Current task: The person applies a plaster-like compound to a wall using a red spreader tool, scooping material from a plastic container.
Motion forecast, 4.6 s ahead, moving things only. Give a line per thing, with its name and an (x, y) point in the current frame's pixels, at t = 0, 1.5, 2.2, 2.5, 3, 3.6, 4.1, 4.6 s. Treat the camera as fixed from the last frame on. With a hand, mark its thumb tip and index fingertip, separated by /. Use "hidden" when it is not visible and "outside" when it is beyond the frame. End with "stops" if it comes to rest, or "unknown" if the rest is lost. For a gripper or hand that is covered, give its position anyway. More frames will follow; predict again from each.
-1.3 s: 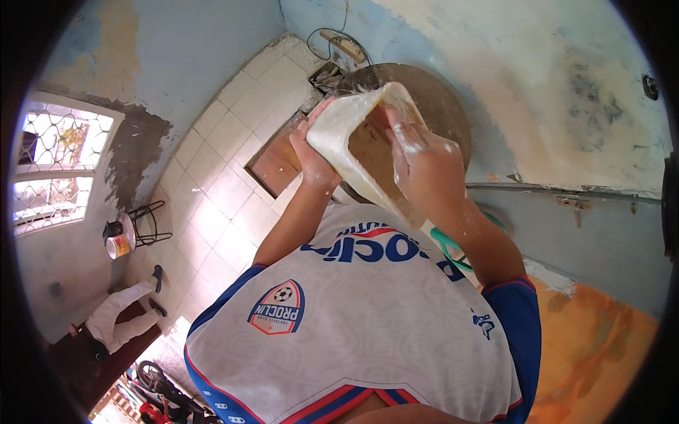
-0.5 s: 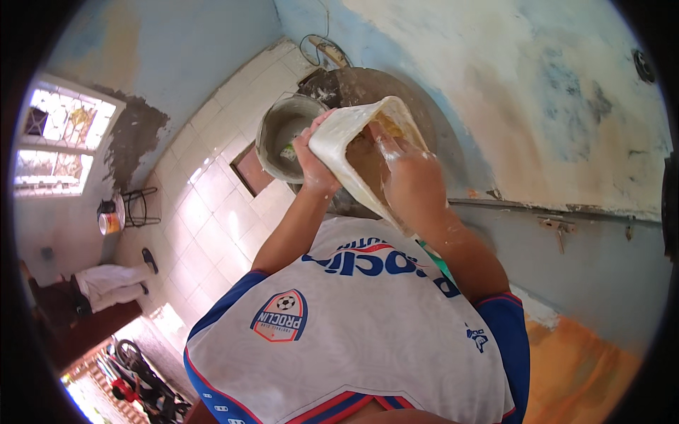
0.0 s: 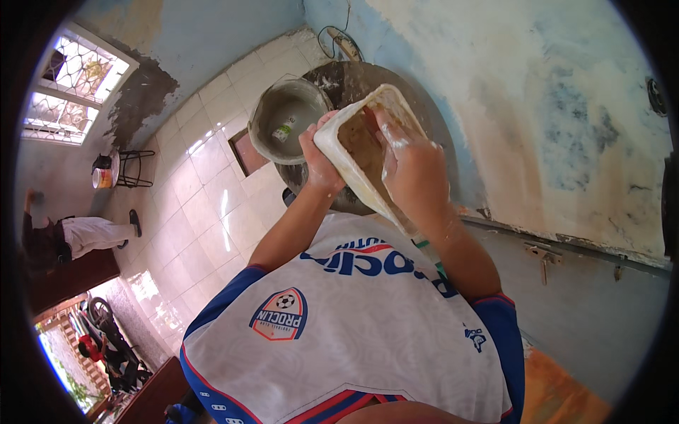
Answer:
rectangular plastic container: (368, 151) (310, 140) (267, 112) (265, 109) (261, 107) (259, 107) (256, 110) (259, 112)
red plastic spreader: (375, 121) (306, 103) (255, 81) (245, 75) (247, 75) (238, 78) (234, 79) (227, 95)
left hand: (313, 124)/(341, 114) (256, 112)/(294, 101) (224, 86)/(264, 78) (225, 83)/(262, 75) (222, 78)/(262, 71) (218, 78)/(259, 70) (213, 79)/(255, 70) (209, 83)/(253, 72)
right hand: (388, 145)/(377, 113) (320, 123)/(318, 93) (255, 93)/(266, 75) (241, 86)/(255, 67) (248, 82)/(260, 63) (241, 77)/(254, 57) (235, 85)/(247, 69) (232, 105)/(242, 88)

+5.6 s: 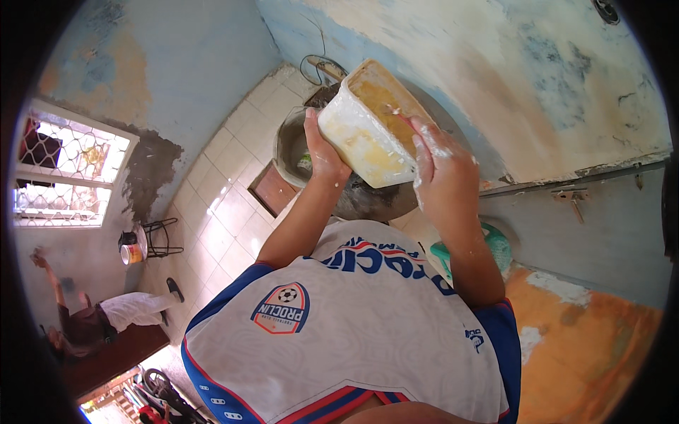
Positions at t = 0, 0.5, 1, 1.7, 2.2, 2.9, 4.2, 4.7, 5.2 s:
rectangular plastic container: (373, 125) (388, 140) (363, 154) (309, 147) (288, 131) (275, 128) (270, 119) stops
red plastic spreader: (412, 124) (447, 161) (402, 174) (282, 110) (280, 82) (240, 92) (247, 94) stops
left hand: (308, 111)/(346, 100) (320, 141)/(348, 124) (288, 162)/(322, 127) (250, 126)/(285, 108) (241, 105)/(274, 97) (233, 105)/(264, 89) (229, 103)/(260, 86) (228, 102)/(255, 84) (229, 97)/(261, 83)
right hand: (421, 142)/(417, 123) (478, 174)/(471, 159) (422, 176)/(415, 163) (292, 120)/(288, 102) (282, 71)/(297, 48) (248, 110)/(250, 87) (252, 107)/(258, 91) (254, 104)/(257, 88) (259, 109)/(258, 86)

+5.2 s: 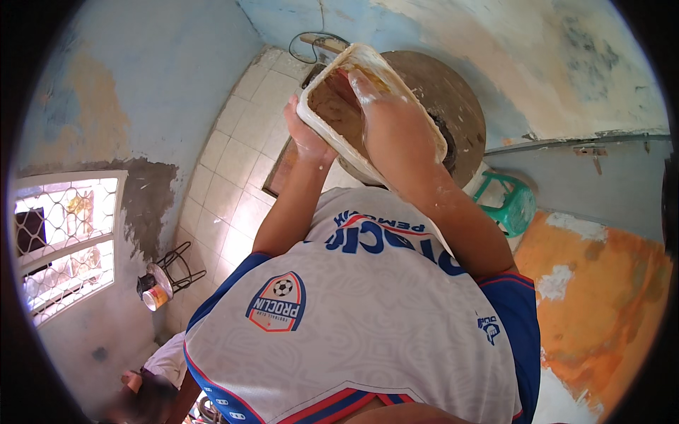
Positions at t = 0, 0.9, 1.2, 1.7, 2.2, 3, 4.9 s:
rectangular plastic container: (355, 119) (358, 126) (357, 130) (399, 140) (446, 142) (444, 141) (319, 132)
red plastic spreader: (344, 89) (356, 90) (351, 100) (414, 111) (466, 123) (472, 129) (303, 103)
left hand: (290, 95)/(330, 71) (289, 101)/(331, 81) (292, 113)/(333, 88) (331, 114)/(371, 91) (389, 124)/(417, 100) (388, 136)/(410, 109) (268, 104)/(301, 87)
right hand: (372, 111)/(358, 78) (376, 118)/(372, 85) (369, 115)/(366, 99) (423, 122)/(422, 105) (481, 131)/(473, 110) (489, 141)/(473, 120) (314, 104)/(317, 83)

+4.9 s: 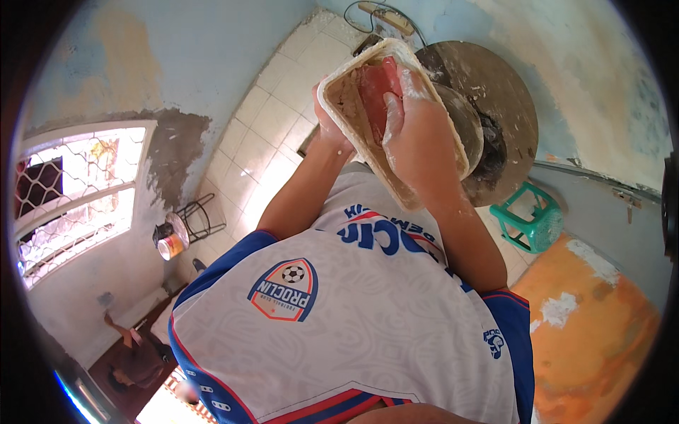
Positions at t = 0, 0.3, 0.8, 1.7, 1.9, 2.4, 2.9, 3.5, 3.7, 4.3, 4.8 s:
rectangular plastic container: (380, 119) (369, 110) (368, 104) (378, 103) (374, 108) (379, 107) (383, 96) (373, 92) (387, 93) (446, 123) (494, 152)
red plastic spreader: (379, 93) (361, 81) (342, 90) (351, 82) (369, 70) (378, 68) (371, 70) (379, 59) (394, 52) (464, 109) (584, 199)
left hand: (327, 77)/(368, 65) (313, 66)/(357, 53) (304, 69)/(340, 55) (314, 61)/(358, 49) (325, 58)/(359, 46) (319, 58)/(363, 44) (319, 52)/(368, 38) (308, 55)/(354, 38) (321, 52)/(368, 39) (387, 76)/(430, 68) (450, 115)/(479, 103)
right hand: (393, 98)/(398, 73) (374, 85)/(383, 61) (355, 101)/(363, 75) (360, 93)/(375, 79) (374, 82)/(385, 69) (391, 88)/(396, 70) (387, 82)/(390, 60) (391, 76)/(391, 45) (398, 71)/(401, 43) (479, 123)/(483, 97) (594, 201)/(599, 176)

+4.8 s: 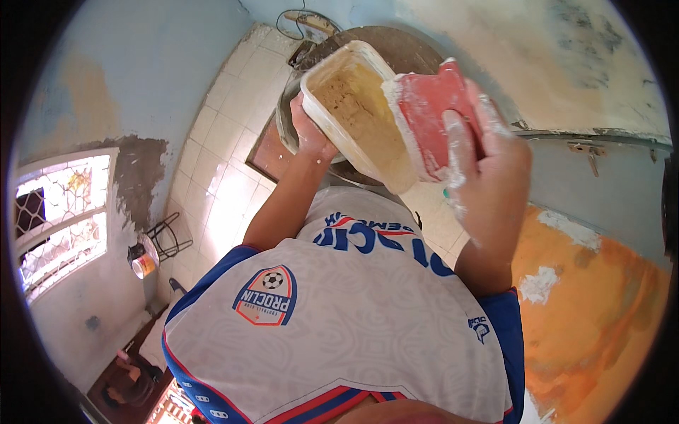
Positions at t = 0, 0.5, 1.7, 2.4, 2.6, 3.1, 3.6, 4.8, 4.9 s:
rectangular plastic container: (364, 114) (351, 156) (220, 87) (202, 26) (197, 23) (203, 22) (199, 18) (193, 13) (191, 15)
red plastic spreader: (433, 119) (388, 125) (181, 62) (194, 3) (191, 3) outside outside (168, 12) outside
left hand: (301, 90)/(337, 72) (305, 134)/(342, 116) (183, 88)/(211, 75) (170, 18)/(196, 5) (175, 1)/outside outside outside outside outside
right hand: (448, 114)/(455, 85) (399, 119)/(397, 92) (190, 63)/(183, 48) (193, 2)/outside outside outside outside (171, 5)/outside outside

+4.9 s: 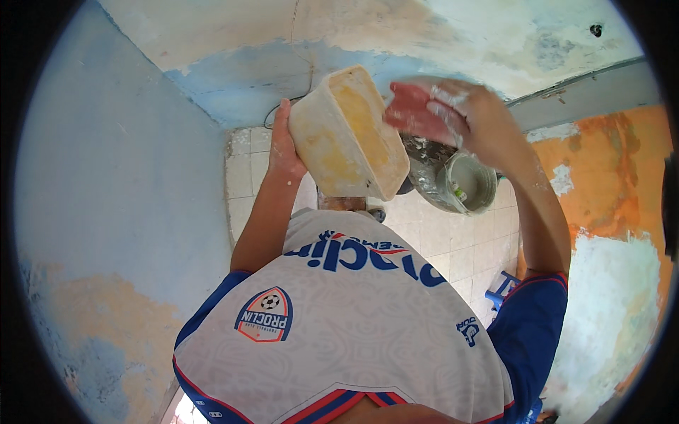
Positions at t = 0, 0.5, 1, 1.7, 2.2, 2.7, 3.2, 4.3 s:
rectangular plastic container: (348, 134) (351, 134) (403, 122) (429, 135) (420, 136) (379, 132) (272, 127) (221, 154)
red plastic spreader: (420, 112) (414, 122) (457, 109) (458, 124) (446, 127) (425, 112) (265, 106) (182, 154)
left hand: (283, 100)/(320, 98) (286, 101)/(320, 98) (328, 110)/(345, 91) (375, 144)/(378, 109) (359, 155)/(361, 113) (298, 160)/(316, 113) (184, 161)/(212, 109) (155, 178)/(172, 135)
right hand: (433, 111)/(414, 83) (435, 124)/(407, 100) (483, 128)/(469, 101) (481, 138)/(470, 123) (475, 136)/(456, 120) (441, 124)/(429, 104) (288, 122)/(270, 97) (201, 152)/(191, 139)

